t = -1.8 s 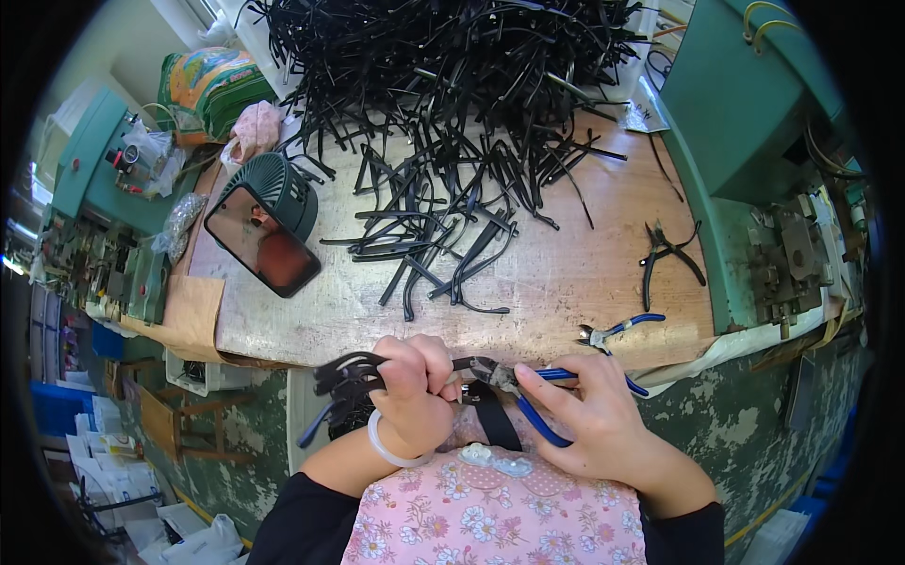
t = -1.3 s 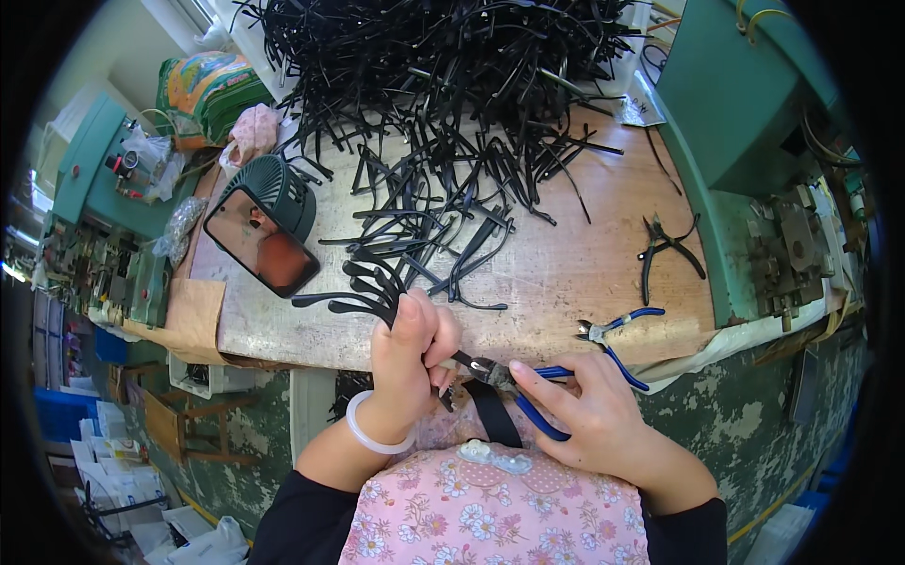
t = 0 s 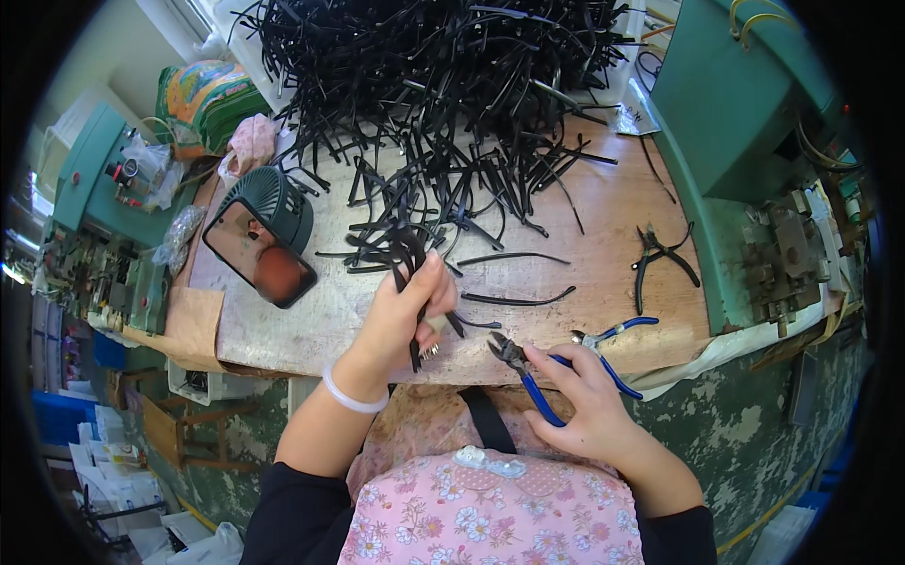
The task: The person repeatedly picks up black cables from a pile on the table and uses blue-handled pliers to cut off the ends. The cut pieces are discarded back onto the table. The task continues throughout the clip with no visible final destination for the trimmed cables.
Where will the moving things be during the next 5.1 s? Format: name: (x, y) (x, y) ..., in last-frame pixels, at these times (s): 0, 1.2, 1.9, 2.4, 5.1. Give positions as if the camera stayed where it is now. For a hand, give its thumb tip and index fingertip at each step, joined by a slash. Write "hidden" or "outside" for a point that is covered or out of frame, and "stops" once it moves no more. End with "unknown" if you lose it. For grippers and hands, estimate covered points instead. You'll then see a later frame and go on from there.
large blue-handled cutting pliers: (526, 370) (522, 392) (507, 408) (518, 380) (591, 310)
bunch of black plastic strips: (410, 282) (358, 350) (503, 265) (391, 299) (410, 369)
left hand: (430, 249)/(426, 302) (347, 316)/(391, 357) (486, 267)/(491, 253) (421, 274)/(414, 332) (432, 348)/(438, 384)
right hand: (531, 414)/(527, 348) (536, 433)/(512, 377) (523, 440)/(502, 386) (531, 424)/(520, 356) unknown

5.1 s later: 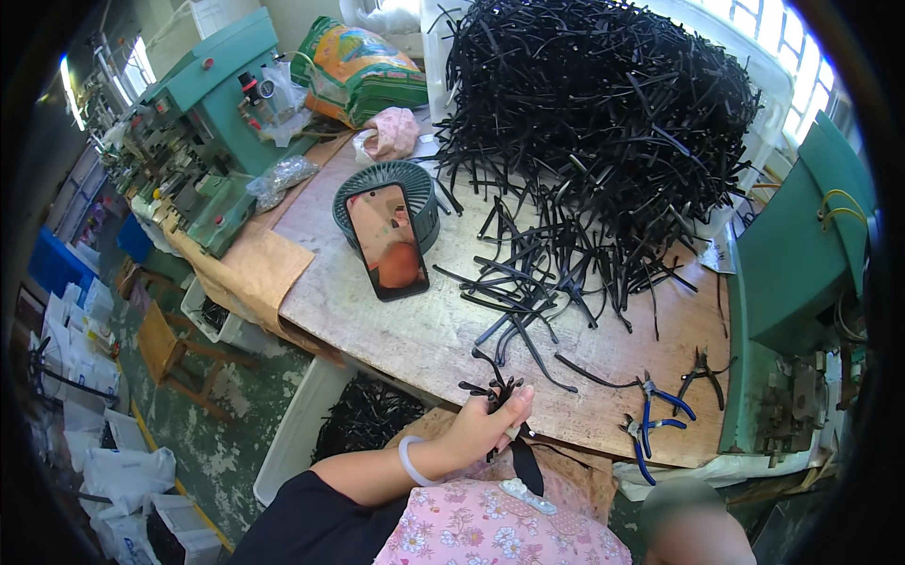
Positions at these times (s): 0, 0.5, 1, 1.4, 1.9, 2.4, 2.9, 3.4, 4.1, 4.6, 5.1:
large blue-handled cutting pliers: (653, 400) (653, 400) (653, 400) (648, 400) (682, 395) (642, 407) (569, 435) (570, 443) (566, 445) (617, 439) (643, 420)
bunch of black plastic strips: (498, 400) (500, 402) (470, 396) (520, 410) (576, 364) (536, 322) (519, 338) (476, 422) (497, 360) (520, 372) (552, 330)
curved black plastic strip: (594, 377) (594, 377) (594, 377) (594, 377) (607, 339) hidden hidden hidden hidden hidden hidden
left hand: (527, 388)/(514, 420) (526, 396)/(514, 423) (488, 374)/(499, 403) (511, 408)/(523, 384) (545, 358)/(571, 339) (555, 319)/(545, 341) (552, 345)/(521, 379) (520, 400)/(512, 423) (532, 350)/(520, 396) (522, 360)/(547, 352) (578, 339)/(574, 340)

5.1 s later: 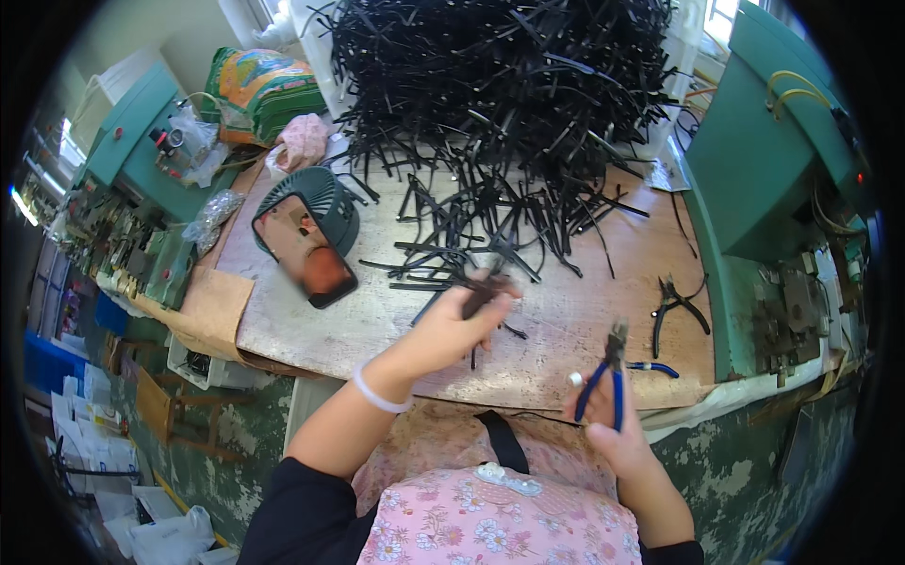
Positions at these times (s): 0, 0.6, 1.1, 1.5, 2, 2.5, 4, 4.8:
large blue-handled cutting pliers: (609, 370) (530, 410) (529, 415) (535, 412) (544, 402) (567, 398) (545, 412) (544, 406)
bunch of black plastic strips: (481, 297) (442, 307) (388, 420) (397, 351) (426, 334) (479, 256) (407, 345) (405, 301)
curved black plastic strip: (493, 332) (493, 332) (493, 332) (493, 332) (493, 332) (510, 281) hidden hidden
left hand: (509, 300)/(510, 301) (466, 305)/(453, 352) (402, 408)/(439, 411) (410, 321)/(431, 367) (442, 323)/(449, 312) (508, 258)/(506, 250) (420, 322)/(450, 361) (423, 309)/(419, 294)
right hand: (582, 428)/(588, 355) (548, 439)/(525, 395) (537, 456)/(522, 399) (540, 461)/(527, 392) (546, 441)/(542, 384) (558, 443)/(568, 375) (552, 443)/(538, 394) (545, 443)/(541, 389)

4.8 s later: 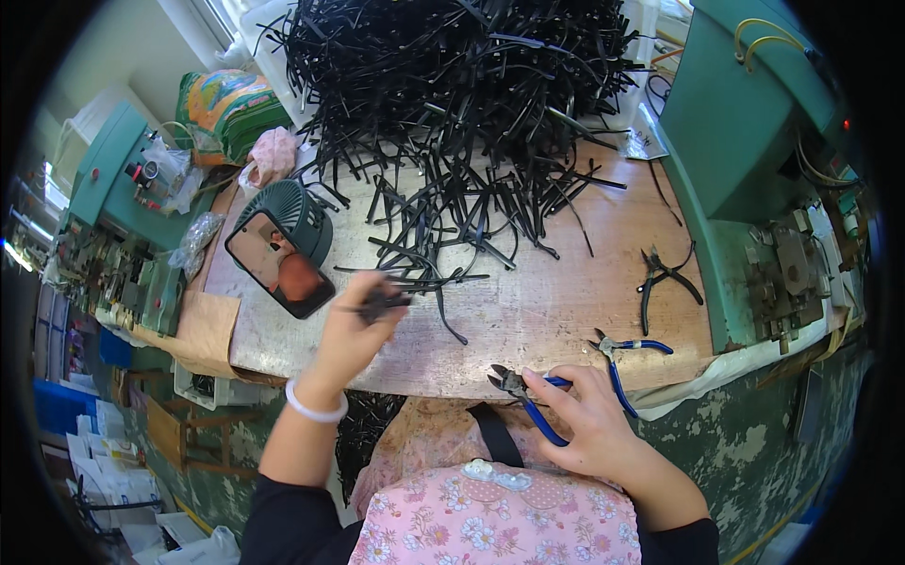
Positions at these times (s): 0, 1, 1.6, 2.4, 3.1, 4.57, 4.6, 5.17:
large blue-handled cutting pliers: (530, 397) (531, 391) (531, 408) (554, 402) (550, 388) (523, 410) (522, 410) (526, 400)
bunch of black plastic strips: (379, 302) (408, 315) (410, 318) (375, 345) (440, 263) (368, 434) (367, 434) (391, 328)
left hand: (398, 308)/(392, 294) (430, 308)/(431, 346) (423, 311)/(420, 357) (378, 329)/(407, 369) (468, 271)/(465, 266) (406, 413)/(414, 406) (407, 418)/(414, 409) (416, 316)/(429, 344)
right hand: (536, 434)/(524, 380) (530, 433)/(523, 373) (550, 438)/(519, 395) (552, 450)/(544, 381) (548, 435)/(545, 368) (535, 452)/(514, 391) (533, 452)/(513, 392) (540, 441)/(528, 383)

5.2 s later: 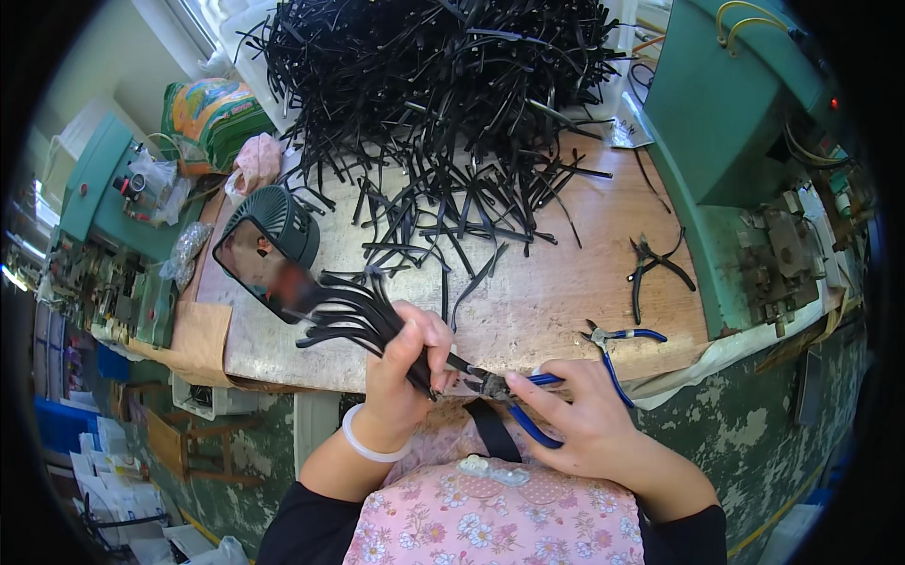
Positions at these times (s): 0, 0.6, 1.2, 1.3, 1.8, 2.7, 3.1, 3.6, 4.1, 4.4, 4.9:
large blue-handled cutting pliers: (519, 395) (529, 404) (541, 384) (534, 386) (520, 396) (532, 400) (525, 393) (522, 409) (529, 406) (531, 391) (535, 395)
bunch of black plastic strips: (379, 328) (474, 247) (428, 274) (404, 277) (408, 307) (364, 368) (375, 338) (482, 300) (399, 265) (408, 303) (368, 346)
left hand: (403, 315)/(418, 342) (470, 266)/(462, 253) (423, 291)/(420, 272) (431, 296)/(430, 295) (442, 312)/(432, 334) (396, 339)/(407, 365) (383, 312)/(405, 334) (457, 300)/(459, 289) (439, 272)/(427, 243) (427, 291)/(439, 315) (389, 330)/(408, 344)
right hand: (535, 436)/(520, 379) (537, 442)/(521, 386) (546, 435)/(535, 369) (541, 435)/(529, 368) (540, 434)/(510, 386) (545, 443)/(519, 387) (539, 432)/(518, 376) (537, 449)/(516, 398) (539, 446)/(524, 391) (540, 433)/(523, 377) (549, 433)/(518, 385)

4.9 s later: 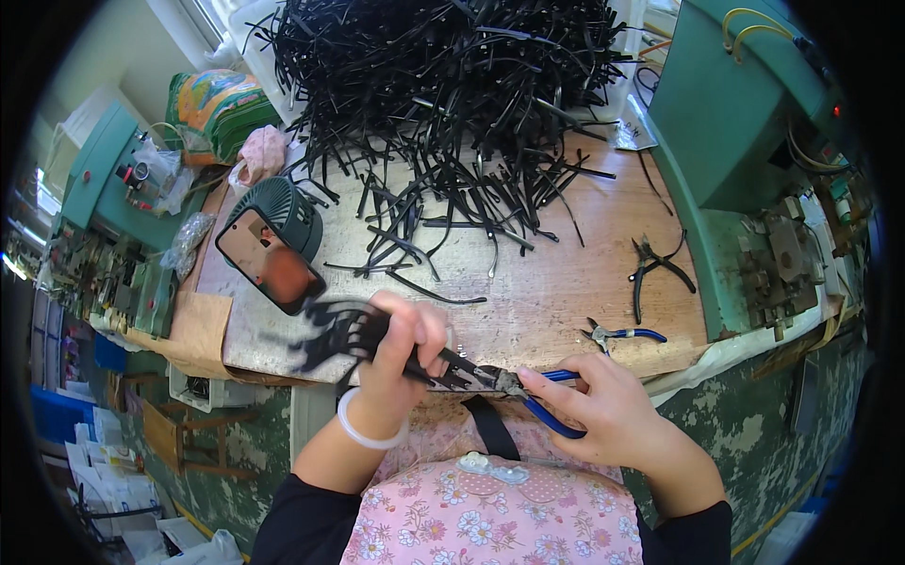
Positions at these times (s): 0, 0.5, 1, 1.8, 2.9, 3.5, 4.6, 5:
bunch of black plastic strips: (371, 336) (349, 426) (367, 347) (432, 253) (377, 317) (360, 358) (472, 290) (437, 333)
curved black plastic strip: (434, 294) (434, 294) (434, 294) (434, 294) (434, 294) (434, 294) (484, 271) hidden
left hand: (392, 320)/(410, 335) (360, 395)/(390, 389) (369, 321)/(396, 341) (430, 262)/(423, 243) (369, 308)/(413, 347) (349, 346)/(405, 367) (454, 297)/(468, 266) (438, 337)/(437, 312)
right hand: (548, 429)/(519, 380) (539, 439)/(511, 383) (536, 425)/(513, 369) (539, 435)/(524, 377) (547, 432)/(511, 387) (551, 444)/(518, 385) (540, 439)/(534, 371) (531, 444)/(531, 364)

